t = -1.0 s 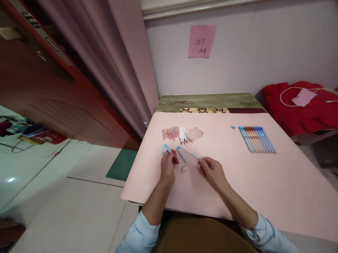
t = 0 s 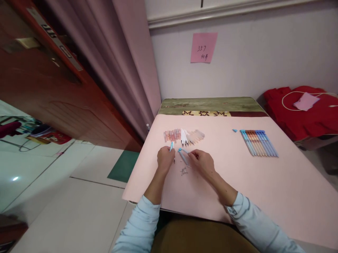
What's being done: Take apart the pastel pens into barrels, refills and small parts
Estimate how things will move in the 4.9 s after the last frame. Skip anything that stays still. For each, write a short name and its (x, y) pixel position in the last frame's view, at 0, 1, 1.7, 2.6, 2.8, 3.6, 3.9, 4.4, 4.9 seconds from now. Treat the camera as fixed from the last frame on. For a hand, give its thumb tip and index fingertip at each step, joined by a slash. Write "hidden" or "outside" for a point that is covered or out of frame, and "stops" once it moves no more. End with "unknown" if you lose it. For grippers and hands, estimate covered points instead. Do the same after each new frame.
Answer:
light blue upper pen barrel: (172, 146) (160, 153) (159, 152) (163, 151) stops
white pen refill: (174, 155) (165, 156) stops
small blue pen cap: (234, 131) (234, 131) (234, 131) (234, 131) (234, 131) (189, 144) (173, 150) stops
left hand: (173, 151)/(174, 155) (162, 155)/(162, 157) (161, 155)/(160, 153) (159, 154)/(162, 154) (158, 153)/(161, 152) stops
right hand: (191, 154)/(191, 157) (186, 157)/(188, 159) (178, 151)/(178, 149) (190, 148)/(188, 146) (218, 142)/(216, 140) (191, 145)/(190, 143) (175, 152)/(171, 151) (180, 177)/(177, 175) (240, 143)/(243, 140)

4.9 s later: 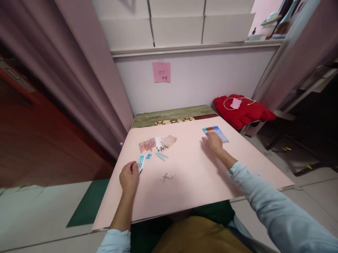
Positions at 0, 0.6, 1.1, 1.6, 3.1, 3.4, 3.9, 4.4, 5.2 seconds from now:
bunch of pastel pens: (215, 134) (212, 133) (205, 139) (201, 141) (175, 151) (184, 150) (180, 155) (177, 159) (182, 152)
left hand: (135, 164)/(136, 163) (135, 164)/(136, 163) (135, 164)/(136, 163) (136, 165)/(136, 163) (162, 144)/(163, 150) unknown
right hand: (203, 138)/(205, 136) (205, 137)/(219, 128) (201, 146)/(210, 132) (201, 148)/(206, 141) (182, 156)/(181, 150) (188, 157)/(189, 152) (181, 163)/(183, 161) (180, 167)/(181, 163) (185, 158)/(186, 153)

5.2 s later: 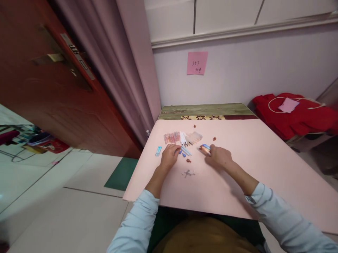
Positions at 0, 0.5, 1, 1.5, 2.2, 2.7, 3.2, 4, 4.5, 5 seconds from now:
bunch of pastel pens: (207, 150) (221, 153) stops
small brown pen cap: (214, 138) (214, 138) (204, 132) hidden hidden hidden hidden hidden hidden hidden
small brown pen cap: (194, 126) (194, 126) (194, 126) (194, 124) (175, 145) hidden hidden hidden hidden hidden
peach pen barrel: hidden hidden hidden (212, 151) (212, 151) (212, 151) (217, 158) (194, 165) (196, 165) (190, 160)
left hand: (180, 151)/(183, 149) (163, 150)/(159, 145) (166, 151)/(163, 147) (166, 150)/(164, 146) (177, 158)/(166, 145) (168, 149)/(163, 144) (172, 154)/(170, 151) (191, 158)/(193, 157) (193, 157)/(193, 159) (189, 152)/(189, 155)
right hand: (209, 158)/(211, 153) (195, 156)/(197, 155) (203, 133)/(206, 133) (195, 125)/(196, 124) (173, 149)/(175, 149) (220, 158)/(225, 157) (223, 159)/(224, 159) (198, 167)/(193, 174) (195, 168)/(196, 172) (195, 158)/(193, 167)

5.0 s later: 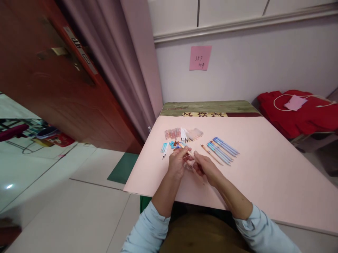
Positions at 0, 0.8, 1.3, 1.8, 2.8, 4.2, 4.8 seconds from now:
peach pen barrel: (189, 155) (189, 148) (194, 149) (195, 146) (193, 147) (193, 142) (190, 151)
peach upper pen barrel: hidden (175, 141) (171, 144) (181, 150) (170, 148) stops
white pen refill: hidden (181, 146) (186, 147) (188, 145) (186, 144) (161, 151) (165, 155)
left hand: (189, 147)/(188, 150) (182, 140)/(181, 144) (178, 146)/(176, 150) (187, 152)/(186, 154) (172, 152)/(169, 154) (162, 147)/(159, 145) (166, 151)/(165, 151)
right hand: (194, 153)/(192, 162) (189, 150)/(192, 151) (191, 148)/(192, 151) (194, 146)/(194, 148) (193, 146)/(194, 149) (192, 150)/(191, 144) (189, 151)/(192, 152)

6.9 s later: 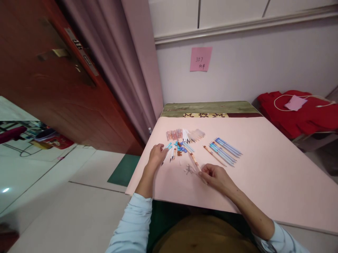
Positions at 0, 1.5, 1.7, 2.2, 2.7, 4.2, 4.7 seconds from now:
peach pen barrel: (196, 163) (189, 160) (189, 151) (191, 149) (198, 150) (204, 151) (207, 150)
peach upper pen barrel: hidden hidden hidden hidden (178, 140) (180, 148) (171, 151)
white pen refill: hidden hidden hidden hidden (190, 145) (192, 152) (189, 151)
left hand: (167, 149)/(165, 147) (189, 154)/(189, 156) (187, 146)/(186, 148) (187, 142)/(186, 144) (184, 140)/(182, 142) (187, 151)/(183, 153) (172, 154)/(171, 155)
right hand: (201, 173)/(205, 178) (195, 164)/(194, 170) (191, 155)/(194, 159) (191, 151)/(194, 153) (195, 152)/(197, 153) (205, 152)/(207, 157) (206, 150)/(208, 154)

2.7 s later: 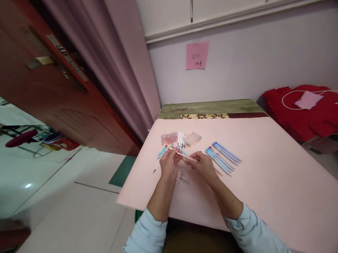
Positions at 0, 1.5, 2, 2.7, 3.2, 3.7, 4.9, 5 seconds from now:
peach pen barrel: (191, 159) (198, 160) (200, 158) (198, 156) (187, 159) (182, 161) stops
peach pen with brown top: hidden hidden hidden hidden hidden (205, 160) (171, 172) (172, 171)
peach upper pen barrel: (170, 148) (171, 157) (163, 158) (166, 158) (165, 159) (165, 159) hidden hidden
white pen refill: (181, 154) (184, 161) (182, 159) (184, 163) (184, 173) (184, 173) hidden hidden
left hand: (176, 147)/(175, 149) (179, 160)/(175, 162) (165, 162)/(163, 162) (166, 162)/(165, 160) (157, 159)/(155, 154) (160, 163)/(161, 157) (171, 167)/(173, 165) (171, 165)/(173, 167)
right hand: (187, 160)/(190, 161) (199, 161)/(201, 166) (199, 158)/(202, 163) (200, 155)/(202, 159) (191, 161)/(192, 160) (209, 158)/(212, 162) (175, 179)/(176, 182) (176, 180)/(179, 179)

